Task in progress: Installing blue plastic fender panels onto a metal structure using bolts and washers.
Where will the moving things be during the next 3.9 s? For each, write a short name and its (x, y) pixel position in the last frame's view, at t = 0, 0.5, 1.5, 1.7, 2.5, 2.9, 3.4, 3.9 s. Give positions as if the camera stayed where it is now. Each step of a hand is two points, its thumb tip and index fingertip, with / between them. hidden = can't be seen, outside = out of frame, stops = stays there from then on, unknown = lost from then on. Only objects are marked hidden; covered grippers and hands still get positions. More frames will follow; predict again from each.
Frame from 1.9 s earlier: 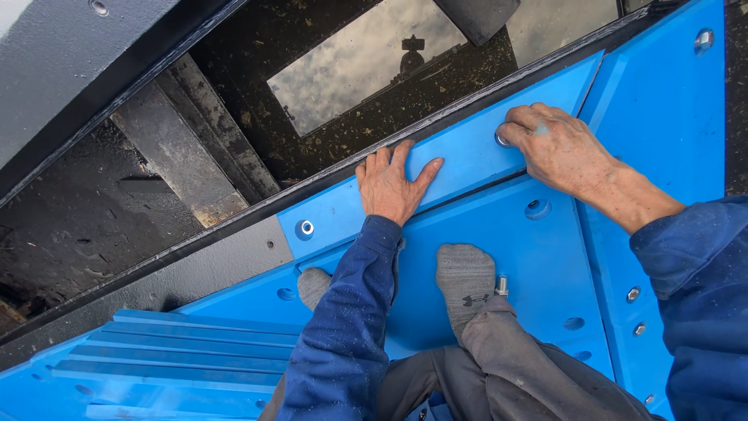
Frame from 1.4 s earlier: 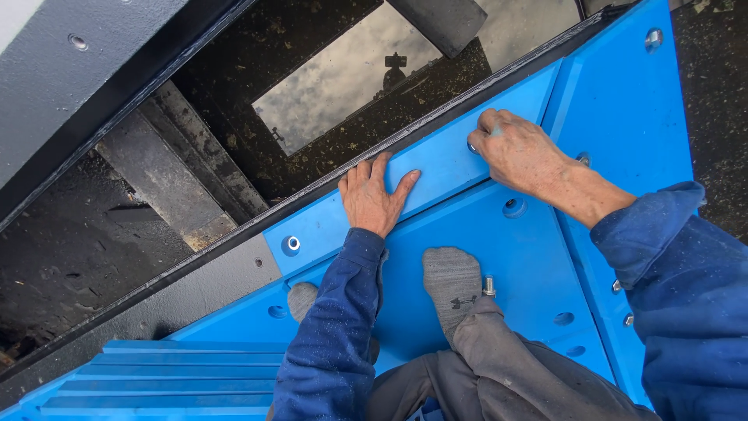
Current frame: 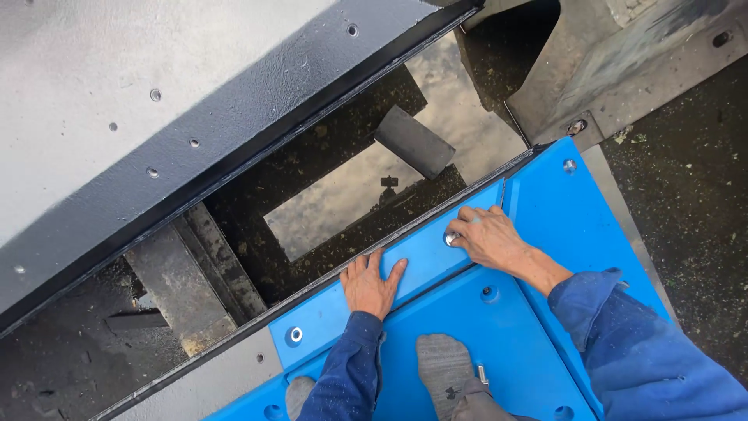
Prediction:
left hand: (404, 263)/(379, 249) (404, 264)/(379, 251) (405, 264)/(379, 252) (406, 267)/(379, 253) (414, 313)/(381, 251) (414, 312)/(382, 251) (413, 304)/(383, 245) (411, 306)/(379, 250)
right hand: (450, 244)/(454, 235) (449, 245)/(455, 233) (449, 244)/(457, 233) (452, 245)/(456, 235) (453, 245)/(458, 231) (454, 245)/(457, 233) (456, 242)/(461, 229) (490, 393)/(490, 364)

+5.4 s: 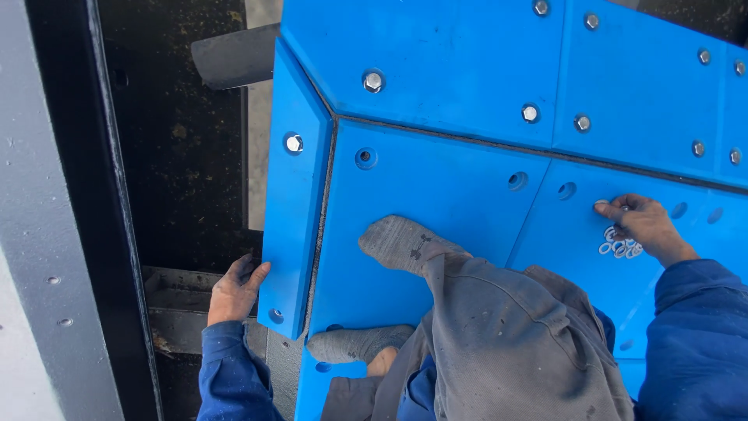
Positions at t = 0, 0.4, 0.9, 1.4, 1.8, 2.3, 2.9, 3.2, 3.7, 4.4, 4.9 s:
silver hex bolt: (623, 209) (461, 190) (296, 299) (287, 294) (288, 294) (287, 316) (271, 348) (266, 358) (251, 369) (250, 345) (260, 340)
flat metal washer: hidden (440, 199) (287, 309) (286, 300) (286, 299) (287, 319) (271, 350) (263, 357) (248, 369) (251, 348) hidden
blue plastic strip with angled end: (293, 199) (295, 204) (295, 204) (295, 204) (295, 204) (295, 204) (295, 204) (295, 204) (295, 204) (294, 209) (292, 216)
left hand: (266, 268)/(243, 258) (228, 353)/(222, 332) (279, 317)/(287, 305) (280, 306)/(281, 293) (282, 310)/(292, 289) (278, 330)/(294, 306) (242, 355)/(273, 317) (246, 352)/(274, 324) (249, 334)/(255, 316) (255, 329)/(250, 320) (257, 326)/(254, 317)
right hand: (599, 206)/(610, 211) (441, 210)/(445, 203) (297, 312)/(292, 297) (292, 300)/(276, 281) (288, 304)/(282, 291) (291, 323)/(279, 316) (277, 357)/(259, 350) (275, 362)/(257, 378) (262, 372)/(245, 370) (255, 344)/(245, 343) (264, 338)/(260, 339)

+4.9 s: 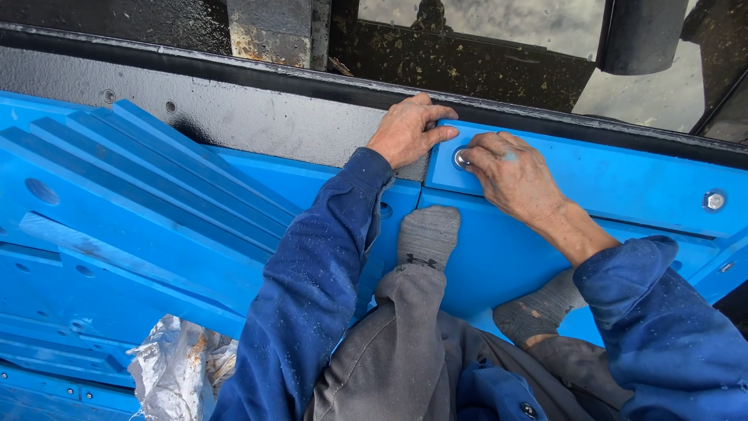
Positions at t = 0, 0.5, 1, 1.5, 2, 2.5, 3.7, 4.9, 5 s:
right hand: (472, 170)/(466, 160) (470, 168)/(464, 161) (462, 173)/(475, 163) (465, 172)/(472, 159) (470, 173)/(467, 161) (467, 167)/(465, 157) (470, 174)/(476, 163) stops

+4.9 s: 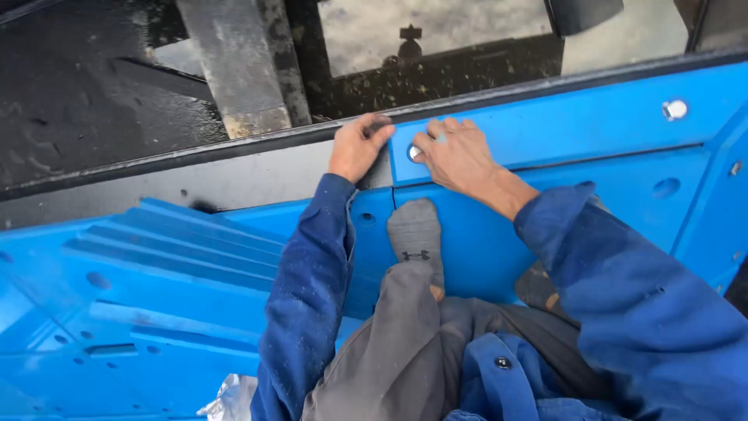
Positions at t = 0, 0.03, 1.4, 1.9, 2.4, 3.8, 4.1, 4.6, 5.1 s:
split ring washer: hidden hidden hidden hidden (339, 139) (211, 377) hidden hidden hidden
stack of blue plastic strips: (175, 263) (175, 263) (175, 263) (175, 263) (175, 263) (175, 263) (241, 278) (243, 283) (214, 302)
rectangular blue plastic strip: hidden hidden hidden hidden hidden (233, 307) (244, 285) (248, 277) (212, 295)
left hand: (392, 137)/(387, 129) (390, 131)/(385, 125) (319, 242)/(327, 220) unknown

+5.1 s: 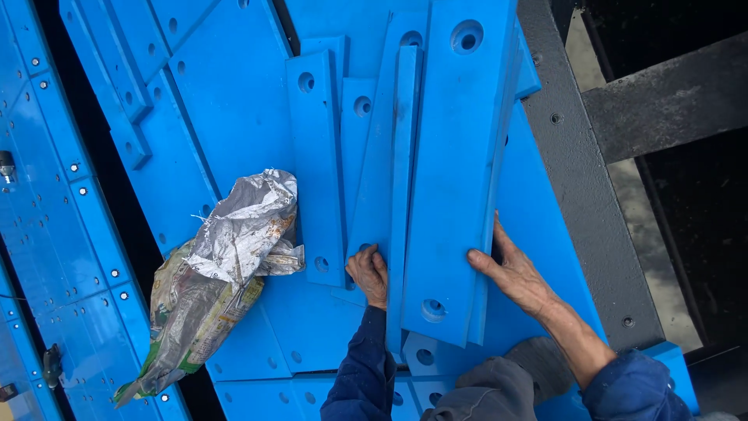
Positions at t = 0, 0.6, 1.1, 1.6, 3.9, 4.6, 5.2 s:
split ring washer: hidden hidden hidden (351, 263) hidden (655, 159) (662, 175)
stack of blue plastic strips: (450, 175) (373, 94) (411, 49) stops
rectangular blue plastic strip: (456, 170) (375, 95) (379, 129) (379, 129) (720, 199) (641, 195) (647, 198)
left hand: (377, 253)/(374, 244) (335, 155)/(331, 149) (309, 247)/(326, 245) (337, 263)/(348, 250) unknown
right hand: (471, 259)/(493, 210) (394, 127)/(435, 97) (498, 239)/(506, 220) (498, 240)/(500, 224) (697, 249)/(709, 182) (608, 218)/(649, 186) (695, 222)/(708, 200)

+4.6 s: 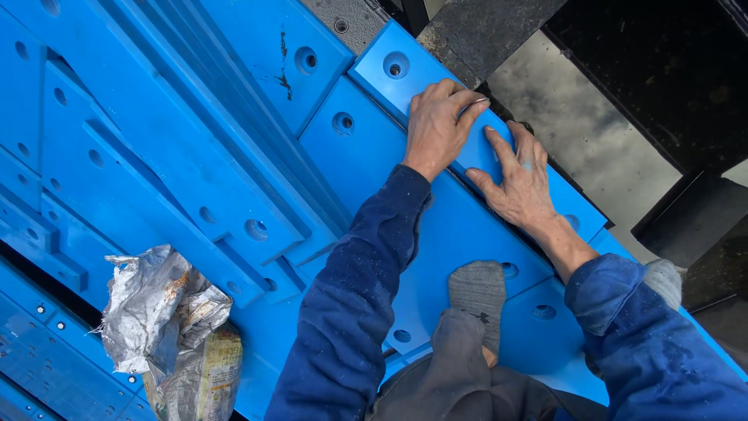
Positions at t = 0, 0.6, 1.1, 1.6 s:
split ring washer: (482, 102) (499, 110) (513, 117) (515, 111)
rectangular blue plastic strip: (479, 146) (491, 143) (518, 161) (511, 168)
left hand: (480, 103)/(477, 98) (510, 108)/(499, 107) (522, 118)/(510, 117) (521, 116)/(511, 113)
right hand: (469, 174)/(492, 127) (543, 144)/(550, 114) (602, 236)/(615, 216) (600, 236)/(611, 218)

